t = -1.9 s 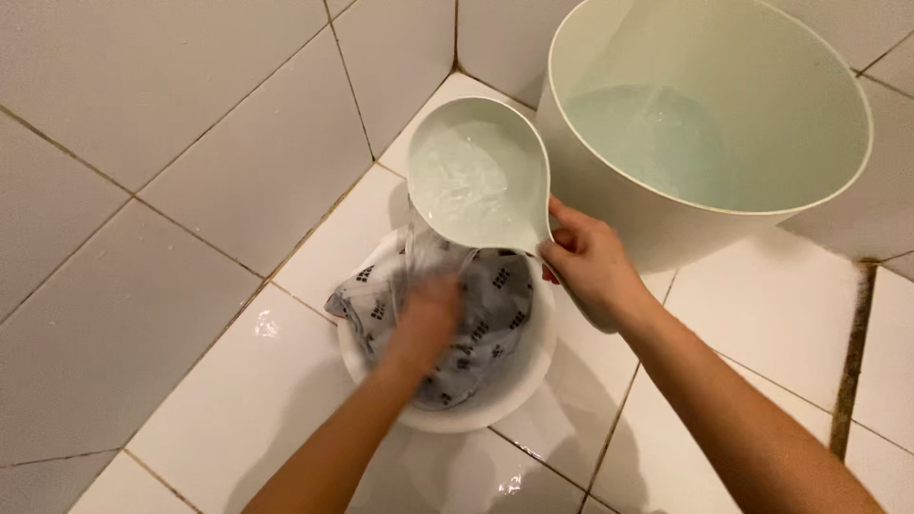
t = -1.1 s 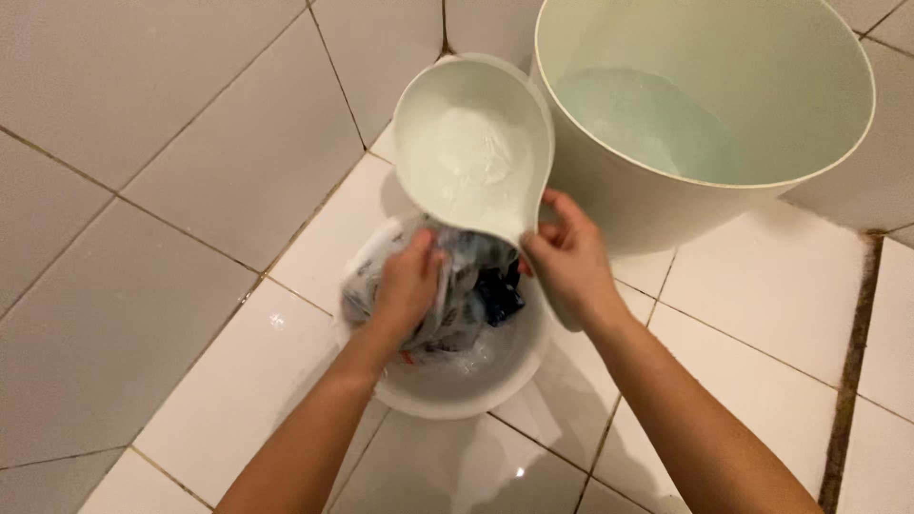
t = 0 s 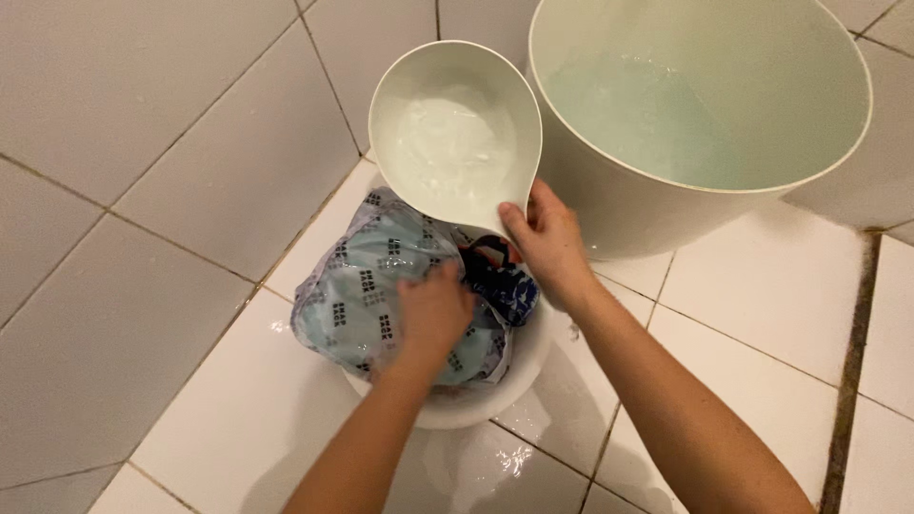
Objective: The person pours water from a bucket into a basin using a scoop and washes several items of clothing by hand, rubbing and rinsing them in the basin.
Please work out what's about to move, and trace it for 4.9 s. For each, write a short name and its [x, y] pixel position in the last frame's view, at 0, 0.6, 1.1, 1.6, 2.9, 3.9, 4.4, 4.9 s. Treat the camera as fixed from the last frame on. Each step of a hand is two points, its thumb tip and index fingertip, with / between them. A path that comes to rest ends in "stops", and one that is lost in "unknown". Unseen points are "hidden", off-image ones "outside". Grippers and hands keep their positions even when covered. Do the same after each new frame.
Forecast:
pale green water scoop: [458, 140] [440, 145] [607, 63] [607, 140] stops
grey and teal patterned cloth: [383, 293] [373, 291] [377, 282] [372, 280] [364, 282] [385, 245] stops
navy garment with orange trim: [503, 281] [503, 281] [483, 286] [468, 302] [472, 303] [424, 299] [483, 327] [466, 342]
left hand: [470, 302]/[467, 269] [452, 269]/[446, 259] [463, 278]/[456, 263] [483, 379]/[478, 316] [454, 352]/[424, 307] [353, 283]/[367, 276] [449, 336]/[424, 330] [414, 333]/[416, 323]
right hand: [503, 207]/[504, 191] [506, 209]/[525, 212] [557, 147]/[597, 126] [475, 320]/[485, 274] [446, 382]/[429, 332] [429, 301]/[419, 264] [476, 337]/[469, 314] [460, 344]/[454, 329]

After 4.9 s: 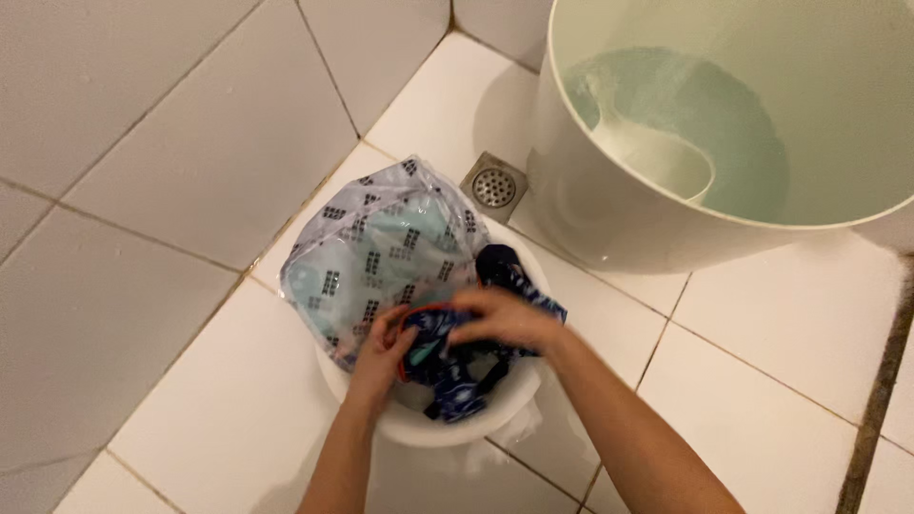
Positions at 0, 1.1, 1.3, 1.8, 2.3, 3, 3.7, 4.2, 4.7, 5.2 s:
white plastic basin: [434, 334] [434, 334] [434, 334] [434, 334] [434, 334] [434, 334] [434, 334] [434, 334] [416, 329] [368, 335]
grey and teal patterned cloth: [383, 257] [384, 258] [384, 248] [388, 257] [415, 185] [393, 259] [440, 265] [420, 248] [362, 161] [265, 60]
navy garment with orange trim: [460, 350] [484, 334] [478, 331] [464, 360] [408, 320] [504, 324] [486, 348] [468, 336] [308, 342] [240, 326]
left hand: [407, 327]/[409, 316] [484, 396]/[453, 332] [473, 381]/[440, 319] [460, 362]/[436, 341] [378, 193]/[339, 224] [467, 326]/[463, 286] [434, 336]/[427, 310] [403, 290]/[404, 260] [241, 134]/[249, 69] outside
right hand: [454, 344]/[448, 326] [455, 363]/[454, 302] [446, 345]/[449, 290] [464, 345]/[482, 287] [436, 343]/[488, 275] [520, 289]/[520, 253] [454, 357]/[445, 332] [497, 299]/[488, 282] [505, 299]/[509, 271] [445, 252]/[449, 239]

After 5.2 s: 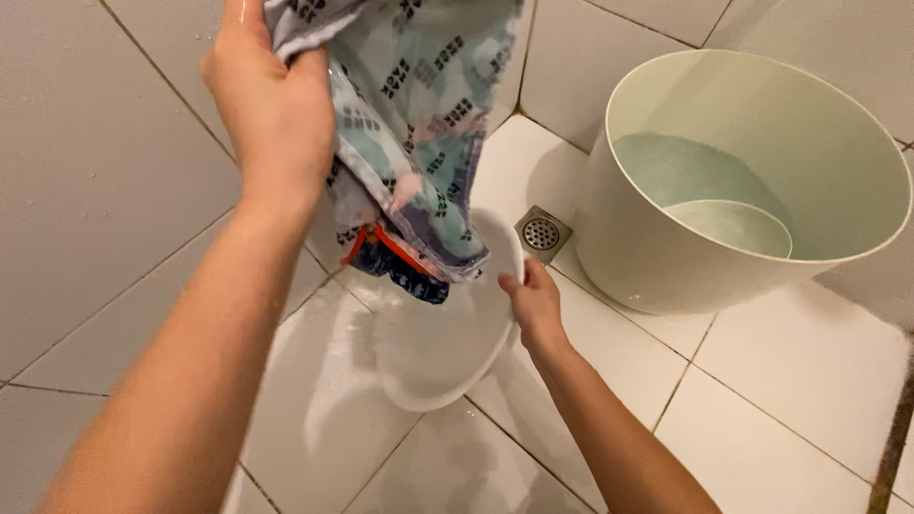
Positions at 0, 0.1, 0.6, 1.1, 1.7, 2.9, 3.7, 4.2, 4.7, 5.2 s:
white plastic basin: [447, 314] [454, 305] [475, 241] [490, 263] [458, 323] [464, 327] [464, 327] [464, 327] [476, 282] [678, 216]
grey and teal patterned cloth: [414, 121] [403, 122] [339, 108] [356, 99] [419, 123] [443, 199] [454, 238] [443, 252] [464, 226] [604, 182]
navy garment with orange trim: [397, 266] [388, 265] [326, 247] [350, 242] [404, 275] [508, 294] [462, 331] [491, 316] [510, 304] [542, 326]
left hand: [306, 41]/outside [302, 41]/outside outside outside [320, 35]/outside [350, 110]/[335, 90] [451, 195]/[421, 187] [432, 227]/[403, 205] [455, 205]/[429, 185] [594, 172]/[561, 144]
right hand: [501, 274]/[504, 266] [498, 268]/[502, 265] [504, 246]/[510, 248] [543, 254]/[546, 257] [534, 339]/[539, 327] [537, 188]/[547, 155] [460, 247]/[484, 194] [542, 308]/[577, 299] [531, 296]/[537, 284] [639, 248]/[641, 228]

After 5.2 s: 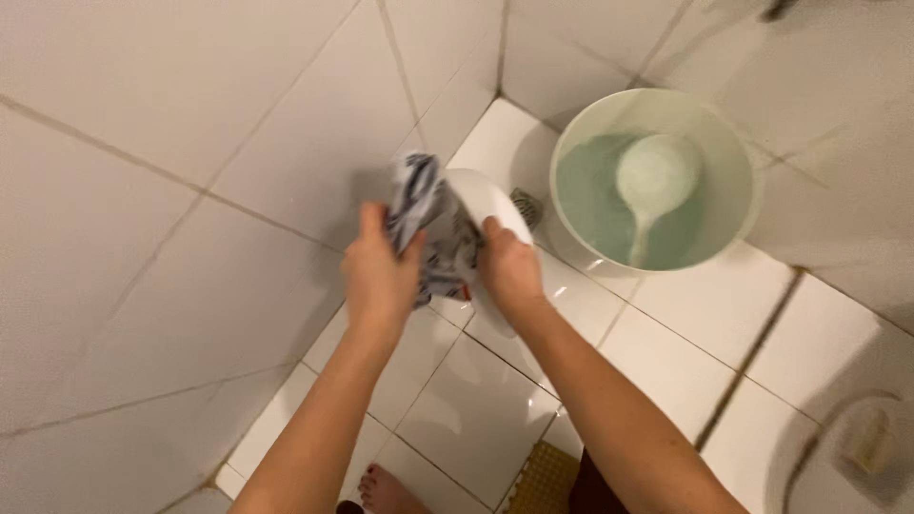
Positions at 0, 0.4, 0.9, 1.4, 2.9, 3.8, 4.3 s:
white plastic basin: [483, 250] [564, 239] [710, 251] outside outside stops
grey and teal patterned cloth: [431, 231] [614, 211] outside hidden outside outside outside
navy garment with orange trim: [463, 290] [484, 276] [515, 255] outside outside stops
left hand: [417, 234]/[389, 217] [528, 234]/[490, 221] outside outside outside outside [833, 276]/[819, 244]
right hand: [491, 246]/[489, 231] [555, 282]/[557, 264] [769, 331]/[763, 316] outside outside outside [885, 304]/[835, 307]

